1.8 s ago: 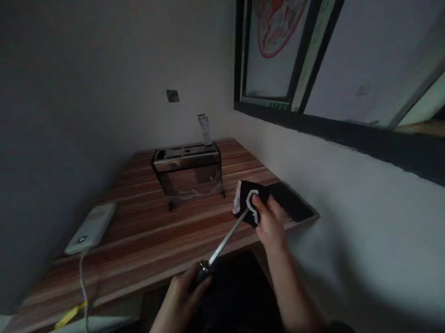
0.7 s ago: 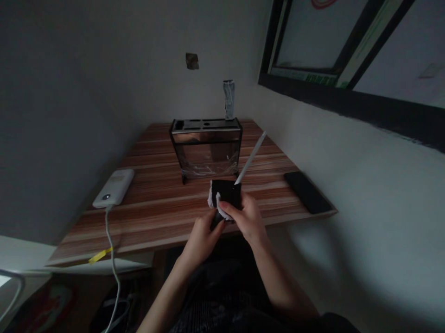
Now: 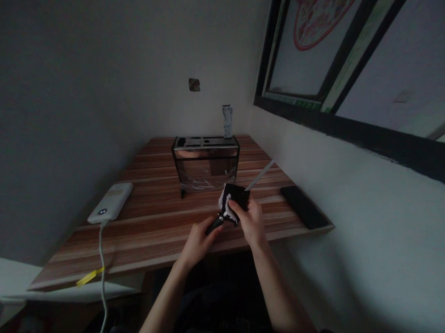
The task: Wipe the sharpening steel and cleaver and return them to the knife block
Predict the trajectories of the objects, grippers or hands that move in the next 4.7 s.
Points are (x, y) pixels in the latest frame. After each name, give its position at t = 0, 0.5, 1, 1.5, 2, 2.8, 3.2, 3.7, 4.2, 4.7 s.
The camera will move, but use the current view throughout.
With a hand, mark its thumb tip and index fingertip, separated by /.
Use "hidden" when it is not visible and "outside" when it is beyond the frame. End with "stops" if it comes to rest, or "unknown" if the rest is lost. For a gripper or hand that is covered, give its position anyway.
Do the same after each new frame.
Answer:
sharpening steel with black handle: (238, 198) (237, 208) (237, 208) (232, 194) (234, 194) (233, 202) (235, 205) (235, 205) (228, 199) (227, 192)
black cloth with white edging: (234, 200) (267, 179) (268, 175) (223, 202) (225, 203) (243, 188) (263, 175) (269, 167) (231, 193) (220, 202)
right hand: (229, 201)/(231, 196) (265, 176)/(265, 173) (271, 172)/(267, 169) (219, 207)/(221, 199) (218, 208)/(222, 203) (238, 187)/(238, 185) (258, 172)/(258, 170) (275, 163)/(269, 163) (226, 193)/(226, 194) (213, 206)/(216, 199)

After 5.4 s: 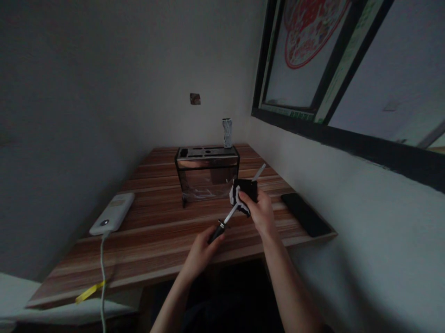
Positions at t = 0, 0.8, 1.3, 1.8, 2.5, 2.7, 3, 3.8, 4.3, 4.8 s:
sharpening steel with black handle: (233, 210) (237, 213) (231, 203) (233, 200) (235, 208) (236, 209) (237, 211) (229, 201) (234, 203) (236, 204)
black cloth with white edging: (244, 193) (265, 178) (229, 206) (226, 210) (240, 198) (249, 191) (262, 179) (223, 212) (227, 214) (233, 208)
right hand: (240, 192)/(239, 191) (267, 173)/(262, 177) (225, 207)/(226, 204) (219, 214)/(221, 209) (235, 198)/(236, 196) (243, 190)/(244, 187) (261, 176)/(259, 174) (220, 212)/(222, 211) (220, 219)/(222, 213) (227, 210)/(229, 206)

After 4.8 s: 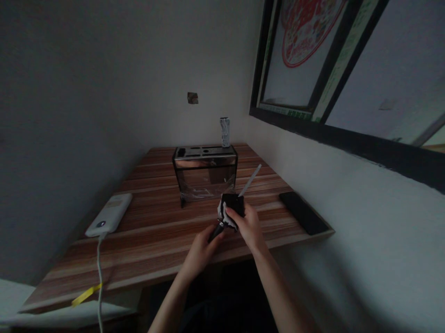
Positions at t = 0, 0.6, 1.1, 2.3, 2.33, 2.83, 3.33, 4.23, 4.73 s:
sharpening steel with black handle: (234, 203) (237, 212) (236, 214) (232, 201) (232, 201) (233, 202) (234, 210) (229, 204) (230, 201)
black cloth with white edging: (232, 207) (260, 183) (263, 180) (225, 212) (225, 212) (234, 202) (232, 203) (228, 204) (224, 211)
right hand: (226, 209)/(227, 206) (257, 181)/(256, 180) (263, 176)/(259, 177) (219, 216)/(221, 211) (219, 216)/(221, 210) (228, 201)/(229, 198) unknown

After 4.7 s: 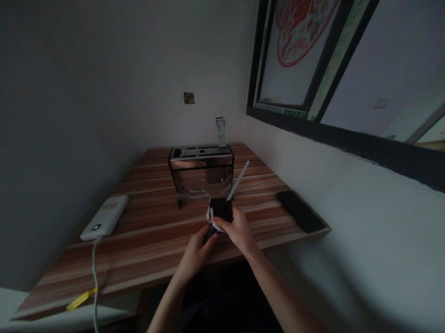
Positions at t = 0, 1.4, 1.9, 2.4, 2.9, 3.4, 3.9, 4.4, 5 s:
sharpening steel with black handle: (227, 201) (233, 212) (230, 212) (229, 201) (231, 203) (231, 206) (236, 216) (234, 214) (228, 200)
black cloth with white edging: (220, 211) (262, 175) (245, 189) (223, 212) (224, 213) (234, 199) (263, 182) (256, 184) (222, 212)
left hand: (217, 234)/(220, 229) (223, 238)/(225, 234) (221, 237)/(223, 234) (218, 235)/(221, 231) (219, 236)/(222, 232) (220, 236)/(221, 235) (225, 239)/(227, 234) (223, 239)/(226, 234) (217, 233)/(220, 230)
right hand: (213, 217)/(216, 209) (258, 172)/(256, 171) (242, 186)/(242, 188) (215, 217)/(219, 209) (217, 216)/(220, 212) (229, 199)/(230, 197) (260, 179)/(259, 180) (254, 181)/(252, 185) (214, 218)/(217, 210)

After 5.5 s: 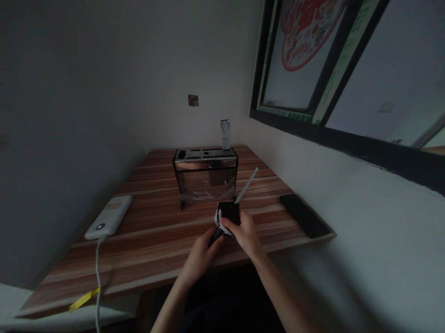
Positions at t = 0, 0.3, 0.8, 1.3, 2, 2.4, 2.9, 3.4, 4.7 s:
sharpening steel with black handle: (234, 205) (235, 210) (238, 215) (237, 217) (236, 208) (238, 210) (241, 208) (241, 209) (239, 224)
black cloth with white edging: (228, 216) (240, 205) hidden hidden (229, 217) (232, 218) (236, 218) (236, 217) (261, 200)
left hand: (223, 237)/(225, 235) (224, 237)/(225, 237) (227, 241)/(229, 236) (226, 241)/(229, 237) (224, 238)/(225, 239) (225, 241)/(226, 238) (227, 245)/(230, 251) (227, 246)/(227, 246) (221, 249)/(222, 251)
right hand: (222, 219)/(224, 212) (234, 205)/(235, 201) unknown

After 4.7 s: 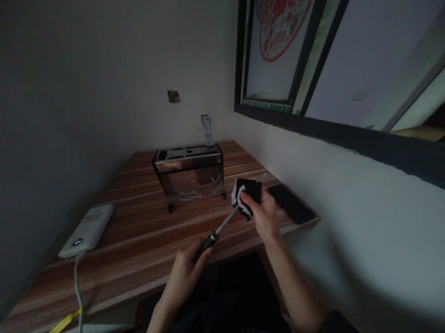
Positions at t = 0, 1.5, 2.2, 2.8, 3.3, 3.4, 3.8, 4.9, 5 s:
sharpening steel with black handle: (227, 220) (223, 208) (224, 214) (226, 217) (221, 211) (221, 210) (224, 210) (225, 214) (225, 213)
black cloth with white edging: (247, 194) (216, 216) (239, 193) (255, 181) (224, 205) (219, 210) (218, 216) (251, 180) (253, 179)
left hand: (211, 248)/(212, 249) (208, 238)/(210, 240) (210, 240)/(210, 245) (211, 241)/(212, 244) (209, 238)/(209, 242) (208, 238)/(209, 240) (209, 239)/(211, 240) (210, 239)/(210, 245) (210, 239)/(210, 246)
right hand: (241, 193)/(241, 192) (209, 220)/(212, 215) (235, 192)/(235, 192) (255, 176)/(252, 178) (217, 208)/(219, 203) (211, 215)/(215, 208) (210, 221)/(214, 212) (248, 176)/(247, 176) (252, 173)/(250, 175)

